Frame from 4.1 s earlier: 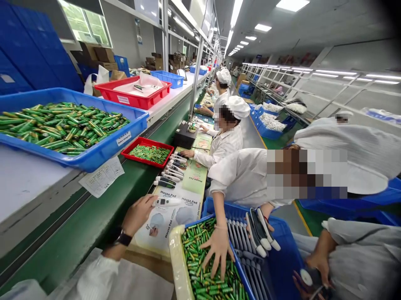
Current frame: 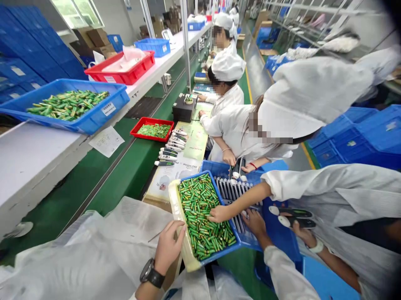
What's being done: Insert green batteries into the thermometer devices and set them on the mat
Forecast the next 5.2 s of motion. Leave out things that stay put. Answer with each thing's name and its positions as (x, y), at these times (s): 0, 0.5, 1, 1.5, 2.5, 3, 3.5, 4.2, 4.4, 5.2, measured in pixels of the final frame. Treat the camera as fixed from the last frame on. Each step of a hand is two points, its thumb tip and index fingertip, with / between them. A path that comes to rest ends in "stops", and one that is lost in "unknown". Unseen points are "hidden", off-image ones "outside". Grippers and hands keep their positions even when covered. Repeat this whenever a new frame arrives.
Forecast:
bunch of dark blue and white thermometers: hidden (266, 233) (265, 279) (228, 261) (220, 260) (212, 265) (208, 267) (209, 278) (207, 280) (204, 277)
left hand: (185, 228)/(187, 227) (184, 234)/(186, 231) (204, 214)/(205, 214) (216, 246)/(226, 220) (221, 250)/(218, 241) (214, 250)/(203, 244) (204, 243)/(205, 236) (208, 245)/(204, 242) (212, 249)/(209, 240) (219, 253)/(217, 256)
right hand: (244, 211)/(246, 214) (256, 234)/(261, 231) (282, 228)/(265, 231) (230, 228)/(224, 225) (219, 231)/(215, 224) (205, 235)/(206, 240) (205, 229)/(208, 242) (205, 241)/(204, 237) (203, 242)/(206, 240) (208, 226)/(204, 217)

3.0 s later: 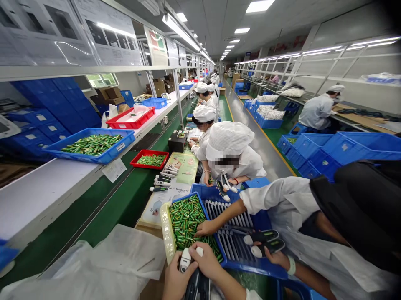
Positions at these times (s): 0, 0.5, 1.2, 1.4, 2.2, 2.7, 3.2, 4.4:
bunch of dark blue and white thermometers: (195, 279) (193, 286) (192, 292) (190, 294) (188, 293) (181, 293) (160, 270) (164, 265)
left hand: (196, 261)/(189, 260) (190, 259)/(191, 253) (191, 256)/(189, 256) (194, 260)/(193, 254) (201, 264)/(202, 273) (188, 266)/(192, 270) (157, 246)/(159, 250) (164, 241)/(166, 247)
right hand: (189, 248)/(192, 256) (192, 246)/(194, 259) (189, 254)/(189, 253) (188, 255)/(191, 255) (192, 239)/(190, 234) (187, 233)/(182, 239) (191, 236)/(189, 232) (178, 239)/(182, 241)

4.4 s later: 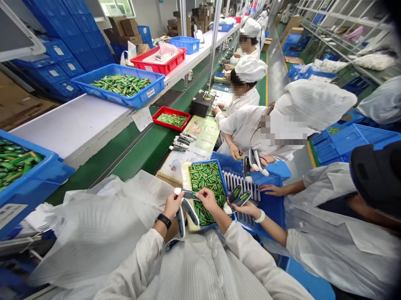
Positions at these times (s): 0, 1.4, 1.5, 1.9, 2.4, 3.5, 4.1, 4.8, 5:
bunch of dark blue and white thermometers: (183, 208) (174, 209) (177, 209) (184, 209) (185, 209) (182, 207) (183, 206) (188, 203) (188, 203)
green battery: (195, 195) (185, 193) (186, 193) (193, 195) (193, 197) hidden (192, 193) hidden hidden
green battery: hidden hidden hidden hidden (200, 197) (192, 196) (191, 194) hidden hidden
left hand: (184, 192)/(184, 196) (171, 193)/(172, 196) (174, 194)/(174, 196) (181, 193)/(180, 196) (182, 195)/(180, 197) (179, 192)/(180, 196) (179, 191)/(178, 195) (182, 190)/(178, 199) (183, 190)/(179, 199)
right hand: (196, 194)/(199, 195) (212, 216)/(214, 214) (213, 216)/(213, 214) (209, 215)/(209, 214) (202, 201)/(200, 194) (190, 203)/(186, 198) (208, 215)/(209, 214) (204, 207)/(204, 207) (204, 205)/(205, 205)

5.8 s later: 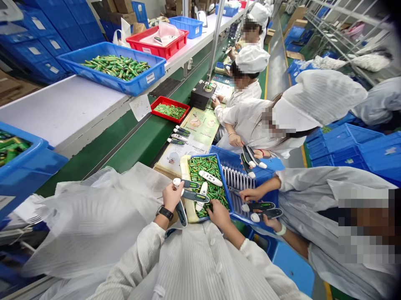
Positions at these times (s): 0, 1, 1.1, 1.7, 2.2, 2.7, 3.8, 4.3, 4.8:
bunch of dark blue and white thermometers: (189, 196) (190, 196) (189, 196) (190, 196) (190, 195) (191, 188) stops
green battery: (202, 197) hidden hidden hidden (202, 197) (201, 189) hidden hidden hidden
left hand: (183, 183)/(179, 191) (184, 182)/(180, 190) (185, 183)/(181, 191) (186, 182)/(184, 188) (185, 182)/(182, 187) (185, 178)/(182, 185) (188, 176)/(183, 181) stops
right hand: (210, 209)/(210, 205) (200, 197)/(202, 198) (197, 198)/(198, 199) (199, 206)/(194, 197) (207, 204)/(205, 198) (207, 210)/(209, 214) (197, 205)/(199, 206) (196, 204)/(200, 206) (199, 203)/(199, 201)

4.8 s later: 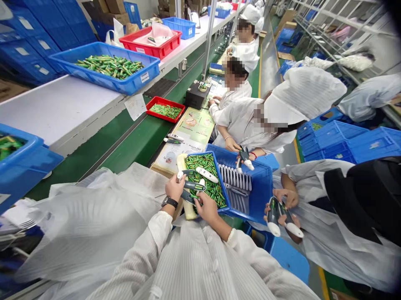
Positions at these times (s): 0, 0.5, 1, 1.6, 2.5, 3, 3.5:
right hand: (196, 199)/(197, 198) (194, 201)/(198, 204) (191, 199)/(197, 204) (192, 198)/(196, 202) (198, 196)/(195, 196) (209, 207)/(210, 207) (195, 202)/(190, 199)

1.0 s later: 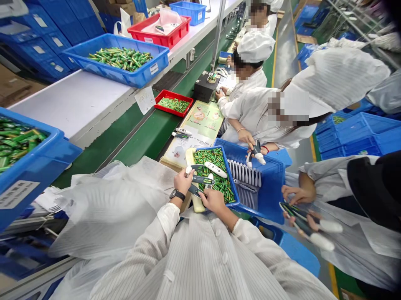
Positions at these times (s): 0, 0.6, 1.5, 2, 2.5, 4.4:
bunch of dark blue and white thermometers: (197, 180) (198, 180) (198, 180) (198, 180) (198, 180) (179, 140)
left hand: (193, 171)/(190, 172) (192, 171)/(189, 173) (191, 171)/(189, 172) (192, 171)/(189, 171) (192, 171)/(190, 173) (176, 136)/(173, 139)
right hand: (200, 193)/(205, 198) (201, 192)/(204, 196) (207, 190)/(204, 190) (217, 201)/(219, 201) (203, 196)/(198, 192) (238, 135)/(232, 138)

